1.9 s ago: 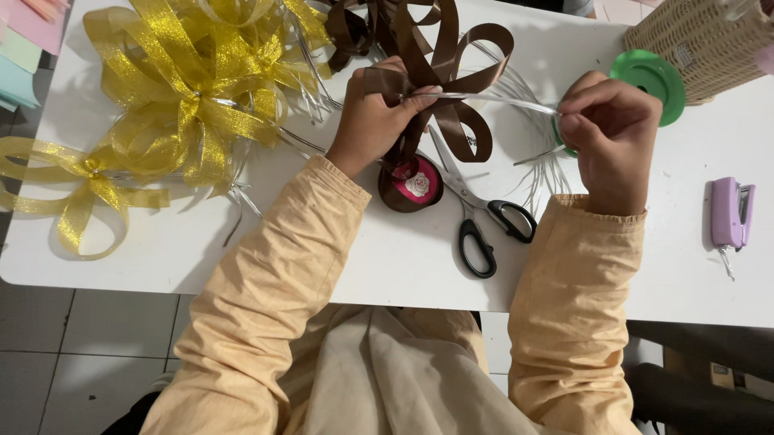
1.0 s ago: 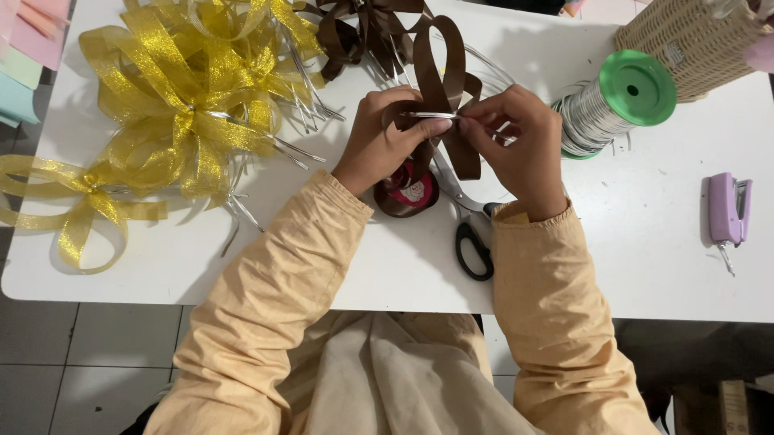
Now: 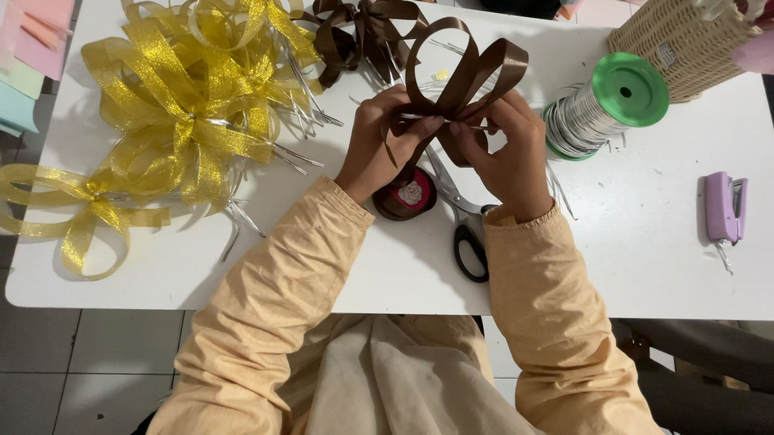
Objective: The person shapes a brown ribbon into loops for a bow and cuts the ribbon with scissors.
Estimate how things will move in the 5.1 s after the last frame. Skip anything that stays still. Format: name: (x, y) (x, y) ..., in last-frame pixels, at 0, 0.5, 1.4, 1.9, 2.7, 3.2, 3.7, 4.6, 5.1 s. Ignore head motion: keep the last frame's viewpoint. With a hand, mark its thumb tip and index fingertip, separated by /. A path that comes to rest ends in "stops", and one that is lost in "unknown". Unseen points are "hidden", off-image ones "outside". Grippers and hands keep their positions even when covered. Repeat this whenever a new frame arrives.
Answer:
brown ribbon bow: (445, 106) (414, 148) (416, 139) (403, 122) (378, 151) (391, 153) (391, 149) (418, 158) (421, 157)
silver twist tie: (462, 124) (443, 168) (455, 144) (461, 131) (468, 138) (461, 118) (474, 109) (469, 135) (466, 149)
left hand: (444, 110)/(440, 111) (429, 152)/(425, 145) (419, 151)/(417, 151) (407, 125)/(411, 101) (392, 159)/(420, 137) (414, 181)/(423, 154) (415, 155)/(431, 141) (423, 136)/(436, 149) (438, 158)/(448, 153)
right hand: (454, 120)/(463, 115) (453, 171)/(450, 166) (490, 132)/(490, 129) (499, 130)/(496, 126) (495, 125)/(495, 128) (479, 126)/(471, 133) (516, 102)/(510, 118) (432, 184)/(431, 117) (446, 156)/(445, 133)

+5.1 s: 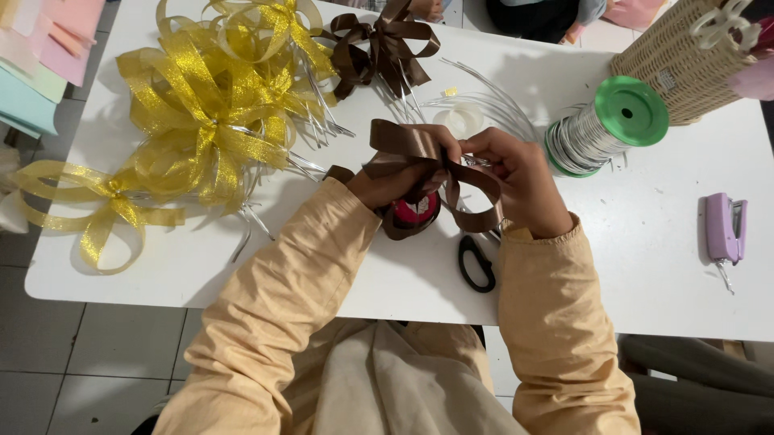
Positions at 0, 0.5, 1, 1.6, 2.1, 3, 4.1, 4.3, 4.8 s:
brown ribbon bow: (431, 167) (438, 161) (440, 161) (447, 139) (443, 155) (421, 145) (415, 146) stops
silver twist tie: (474, 161) (477, 158) (481, 155) (478, 150) (476, 146) (461, 145) (450, 142) stops
left hand: (447, 168)/(457, 164) (456, 158)/(464, 152) (453, 156)/(464, 152) (463, 144)/(467, 133) (464, 143)/(471, 151) (460, 141)/(460, 141) (443, 139)/(417, 127) (450, 144)/(429, 146) (443, 134)/(424, 144)
right hand: (455, 167)/(454, 145) (458, 158)/(458, 152) (457, 151)/(461, 138) (460, 138)/(451, 134) (466, 144)/(465, 140) (462, 139)/(470, 146) (458, 130)/(464, 142) (449, 141)/(459, 146) (461, 139)/(454, 147)

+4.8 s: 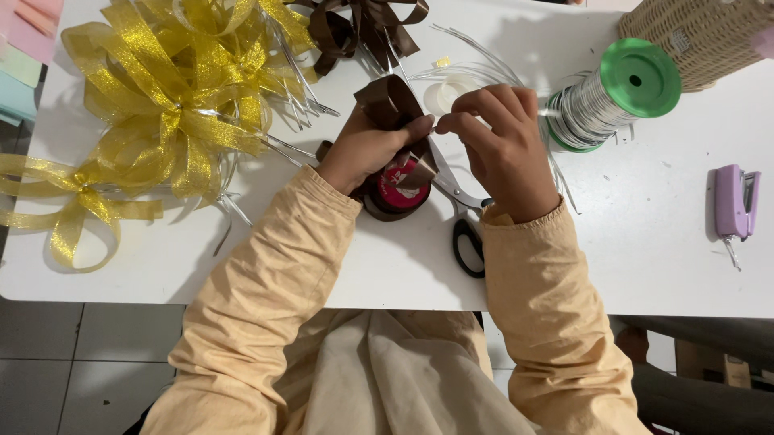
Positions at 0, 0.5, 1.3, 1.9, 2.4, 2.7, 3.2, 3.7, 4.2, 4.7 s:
brown ribbon bow: (402, 123) (393, 119) (392, 110) (409, 129) (394, 112) (395, 113) (413, 138) (398, 118) (403, 125) (417, 135)
silver twist tie: (437, 123) (439, 116) (432, 119) (456, 125) (443, 107) (481, 138) (462, 125) (440, 111) (451, 125) (462, 138)
left hand: (433, 112)/(413, 124) (440, 119)/(422, 115) (425, 105)/(418, 103) (455, 121)/(444, 130) (440, 106)/(431, 117) (431, 109)/(423, 136) (439, 136)/(439, 120) (431, 100)/(429, 120) (443, 118)/(431, 142) (443, 118)/(449, 126)
right hand: (452, 118)/(444, 128) (431, 124)/(436, 130) (454, 117)/(442, 126) (456, 118)/(464, 114) (433, 115)/(431, 115) (438, 124)/(437, 131) (450, 122)/(448, 135) (444, 111)/(440, 109) (445, 125)/(448, 132) (458, 150)/(460, 134)

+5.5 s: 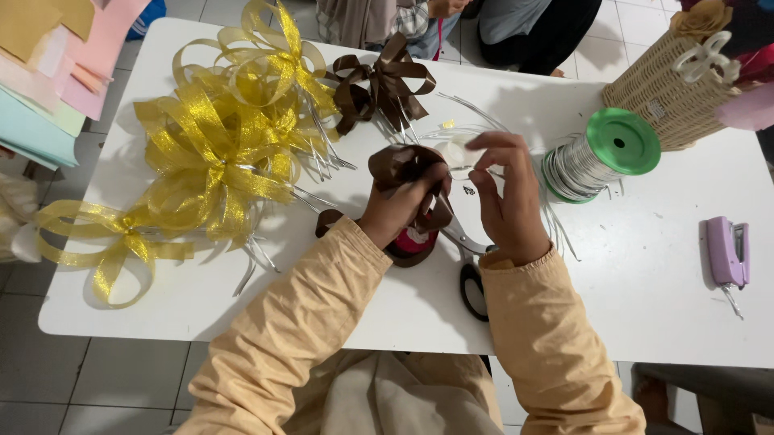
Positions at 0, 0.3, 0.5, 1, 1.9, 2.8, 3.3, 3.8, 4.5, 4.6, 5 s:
brown ribbon bow: (414, 179) (412, 174) (414, 176) (447, 155) (447, 170) (434, 174) (450, 162) (466, 170) (427, 202) (421, 200) (418, 212)
silver twist tie: (466, 168) (461, 155) (458, 160) (474, 168) (500, 182) (497, 182) (503, 181) (494, 188) (481, 198) stops
left hand: (451, 164)/(447, 175) (437, 169)/(434, 184) (444, 165)/(443, 174) (397, 130)/(412, 139) (448, 178)/(434, 175) (438, 171)/(426, 150) (428, 149)/(428, 146) (426, 157)/(434, 147) (431, 199)/(442, 180) (425, 199)/(432, 179) (427, 198)/(426, 198)
right hand: (472, 169)/(479, 170) (454, 167)/(455, 167) (456, 166)/(453, 173) (481, 153)/(486, 162) (466, 164)/(473, 166) (455, 174)/(458, 176) (471, 167)/(468, 170) (472, 173)/(471, 186) (440, 189)/(439, 186) stops

